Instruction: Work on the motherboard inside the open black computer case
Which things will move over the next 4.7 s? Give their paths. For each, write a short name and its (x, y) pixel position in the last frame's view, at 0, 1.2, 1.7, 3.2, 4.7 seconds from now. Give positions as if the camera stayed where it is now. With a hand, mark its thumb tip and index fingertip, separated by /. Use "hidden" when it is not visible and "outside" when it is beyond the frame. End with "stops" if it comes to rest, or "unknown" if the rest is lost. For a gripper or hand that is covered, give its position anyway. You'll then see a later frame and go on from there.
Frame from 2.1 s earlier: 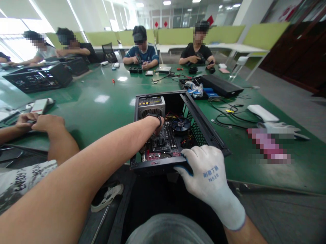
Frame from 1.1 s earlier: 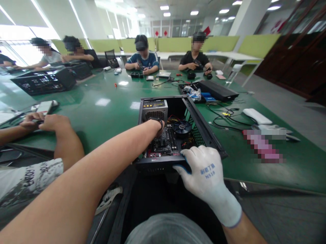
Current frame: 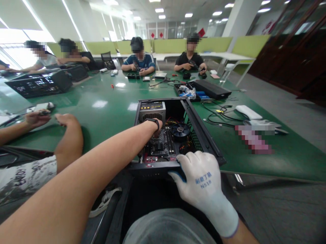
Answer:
open black computer case: (171, 136) (170, 135) (170, 136) (170, 136) (163, 99)
left hand: (158, 140)/(157, 132) (158, 142)/(156, 134) (155, 140)/(157, 134) (168, 137)/(161, 134) (145, 101)/(144, 106)
right hand: (172, 171)/(179, 162) (174, 171)/(180, 162) (174, 171)/(180, 162) (173, 170)/(180, 163) (164, 107)/(170, 102)

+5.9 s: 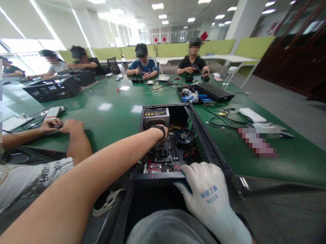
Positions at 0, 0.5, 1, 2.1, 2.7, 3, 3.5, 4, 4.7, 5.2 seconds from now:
open black computer case: (175, 142) (174, 142) (174, 143) (174, 143) (174, 143) (174, 143) (174, 142) (174, 143) (174, 142) (170, 122)
left hand: (160, 147)/(161, 139) (161, 146)/(161, 138) (163, 146)/(162, 138) (163, 148)/(162, 138) (165, 147)/(162, 140) (163, 147)/(163, 139) (160, 147)/(161, 140) (162, 148)/(162, 140) (171, 139)/(165, 142) (164, 102)/(165, 105)
right hand: (180, 180)/(183, 172) (179, 180)/(183, 172) (179, 181)/(183, 171) (179, 181)/(183, 171) (179, 181)/(184, 172) (180, 181)/(183, 171) (179, 181)/(184, 171) (180, 182)/(184, 172) (179, 181)/(184, 171) (174, 136)/(181, 130)

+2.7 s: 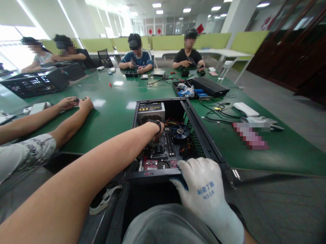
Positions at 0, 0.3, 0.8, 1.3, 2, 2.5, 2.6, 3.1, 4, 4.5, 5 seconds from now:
open black computer case: (170, 138) (170, 138) (170, 138) (170, 138) (170, 138) (166, 118) (165, 111) (160, 96) (169, 131) (170, 140) (170, 140)
left hand: (161, 143)/(158, 136) (159, 143)/(158, 135) (156, 143)/(157, 136) (158, 144)/(158, 136) (167, 135)/(161, 138) (159, 96)/(160, 99) (154, 92)/(156, 95) (144, 98)/(147, 97) (162, 129)/(163, 126) (157, 144)/(158, 137) (154, 145)/(157, 136)
right hand: (175, 177)/(180, 168) (176, 177)/(179, 167) (175, 177)/(180, 167) (176, 178)/(180, 167) (175, 177)/(180, 167) (169, 131)/(176, 125) (167, 120)/(173, 114) (163, 103)/(167, 98) (173, 162)/(179, 155) (178, 178)/(181, 169) (178, 177)/(181, 169)

